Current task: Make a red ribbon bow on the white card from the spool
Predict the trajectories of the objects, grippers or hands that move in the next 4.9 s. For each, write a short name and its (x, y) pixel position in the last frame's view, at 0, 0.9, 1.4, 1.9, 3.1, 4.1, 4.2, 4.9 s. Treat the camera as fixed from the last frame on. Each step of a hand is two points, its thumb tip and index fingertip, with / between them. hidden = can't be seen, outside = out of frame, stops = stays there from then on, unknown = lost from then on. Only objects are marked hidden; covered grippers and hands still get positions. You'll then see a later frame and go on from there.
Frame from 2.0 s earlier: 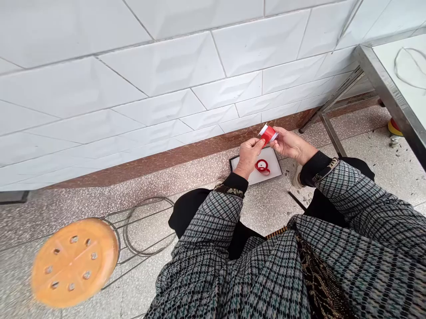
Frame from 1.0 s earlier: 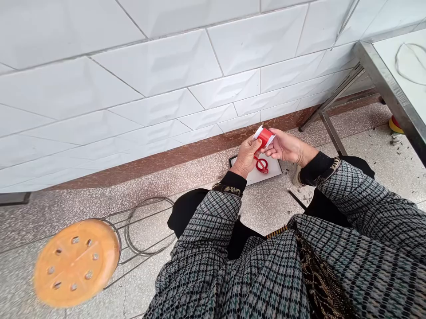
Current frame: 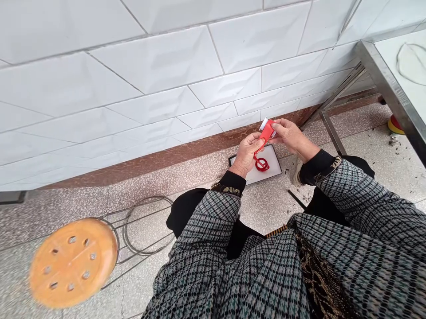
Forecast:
length of red ribbon: (262, 144) (262, 142) (256, 160) (256, 155) (255, 160) (260, 146) (260, 146) (256, 159)
left hand: (268, 139)/(263, 138) (267, 139)/(263, 147) (267, 142)/(266, 133) (266, 135)/(261, 131) (269, 141)/(265, 128) (267, 138)/(262, 142) (268, 138)/(263, 143) (269, 143)/(266, 134)
right hand: (268, 123)/(272, 125) (271, 124)/(268, 126) (266, 130)/(261, 137) (263, 131)/(267, 129) (268, 127)/(262, 137) (271, 126)/(268, 128) (271, 126)/(268, 128) (264, 127)/(262, 140)

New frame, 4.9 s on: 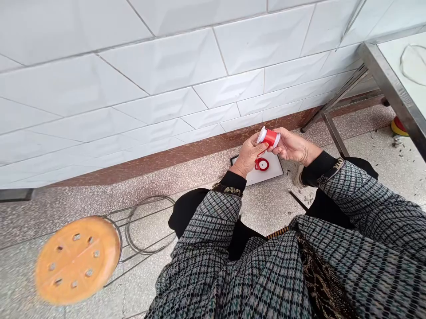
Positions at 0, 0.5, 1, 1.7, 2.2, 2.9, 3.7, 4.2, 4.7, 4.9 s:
white spool wound with red ribbon: (269, 137) (261, 132) (260, 132) (261, 133) (258, 133) (262, 131) (262, 134) (263, 136) (259, 133) (258, 134)
length of red ribbon: (258, 159) (258, 151) (256, 150) (253, 155) (253, 154) (255, 148) (256, 154) (258, 154) (256, 150) (256, 151)
left hand: (271, 143)/(268, 135) (265, 132)/(261, 141) (263, 133)/(259, 141) (264, 139)/(259, 130) (262, 137)/(259, 137) (261, 136)/(257, 142) (264, 138)/(258, 132) (266, 139)/(263, 141) (260, 135)/(260, 142) (258, 136)/(255, 148)
right hand: (267, 128)/(264, 140) (260, 133)/(265, 130) (262, 128)/(265, 131) (265, 126)/(262, 133) (260, 128)/(260, 132) (262, 126)/(266, 129) (261, 126)/(262, 134) (261, 123)/(260, 138) (259, 135)/(257, 125) (263, 132)/(257, 128)

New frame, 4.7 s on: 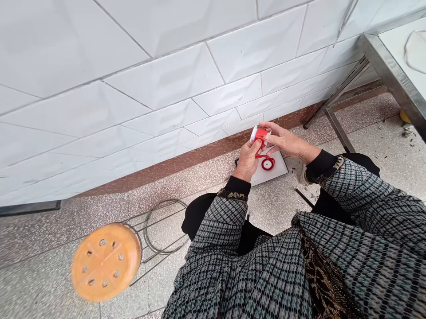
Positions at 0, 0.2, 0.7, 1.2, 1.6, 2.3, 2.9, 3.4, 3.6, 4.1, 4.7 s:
white spool wound with red ribbon: (260, 136) (260, 136) (263, 142) (267, 147) (260, 134) (267, 131) (275, 119) (337, 73) (316, 84) (292, 99) (266, 115)
length of red ribbon: (259, 152) (259, 153) (258, 157) (261, 160) (259, 152) (263, 149) (267, 144) (286, 158) (199, 110) (268, 142) (262, 142)
left hand: (261, 138)/(262, 144) (260, 139)/(258, 151) (259, 144)/(260, 151) (264, 149)/(268, 147) (263, 138)/(260, 144) (265, 139)/(259, 146) (270, 143)/(267, 153) (259, 194)/(250, 189) (188, 150)/(192, 149) (264, 132)/(266, 126) (268, 128)/(257, 135)
right hand: (261, 138)/(258, 128) (265, 134)/(258, 130) (266, 137)/(264, 133) (274, 148)/(273, 140) (259, 140)/(262, 131) (265, 131)/(269, 128) (272, 111)/(276, 118) (343, 72)/(344, 78) (319, 81)/(319, 86) unknown

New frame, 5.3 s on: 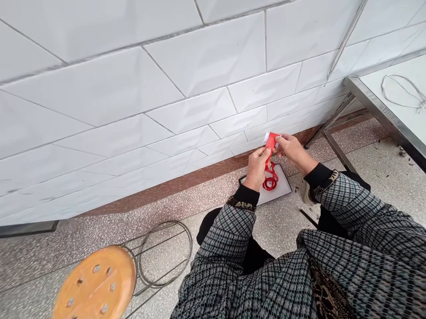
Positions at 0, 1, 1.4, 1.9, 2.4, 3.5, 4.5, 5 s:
white spool wound with red ribbon: (272, 140) (273, 146) (272, 148) (267, 143) (268, 145) (275, 150) stops
length of red ribbon: (268, 161) (266, 166) (266, 167) (263, 165) (265, 164) (270, 169) stops
left hand: (274, 146)/(274, 153) (275, 151)/(271, 143) (272, 150)/(271, 152) (267, 146)/(265, 153) (271, 147)/(267, 154) (277, 153)/(272, 160) (279, 156)/(279, 166) (279, 153)/(279, 164)
right hand: (274, 138)/(274, 140) (275, 141)/(272, 145) (273, 138)/(270, 152) (268, 150)/(271, 143) (270, 140)/(271, 147) (274, 149)/(267, 145) (276, 146)/(273, 146) (267, 148)/(270, 151)

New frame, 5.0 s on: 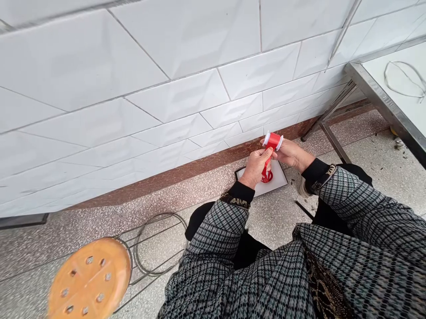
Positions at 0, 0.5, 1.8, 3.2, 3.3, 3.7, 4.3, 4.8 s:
left hand: (274, 145)/(274, 157) (277, 149)/(278, 163) (273, 150)/(270, 133) (275, 147)/(268, 154) (276, 147)/(269, 154) (271, 142)/(266, 156) (274, 143)/(267, 155) (272, 142)/(263, 155)
right hand: (263, 140)/(266, 143) (262, 139)/(266, 142) (264, 143)/(266, 145) (267, 142)/(271, 142) (267, 142)/(271, 142) (269, 141)/(274, 141) (261, 137)/(267, 147) (269, 144)/(261, 137)

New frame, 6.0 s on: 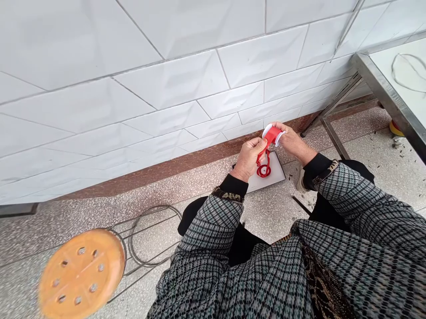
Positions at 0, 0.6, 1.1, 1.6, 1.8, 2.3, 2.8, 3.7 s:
length of red ribbon: (262, 152) (265, 153) (265, 155) (267, 159) (267, 159) (266, 159) (268, 161) (268, 154)
left hand: (270, 138)/(265, 149) (273, 141)/(269, 150) (274, 140)/(265, 151) (277, 140)/(272, 140) (275, 140)/(272, 143) (271, 143)/(267, 140) (276, 143)/(272, 128) (269, 141)/(260, 125)

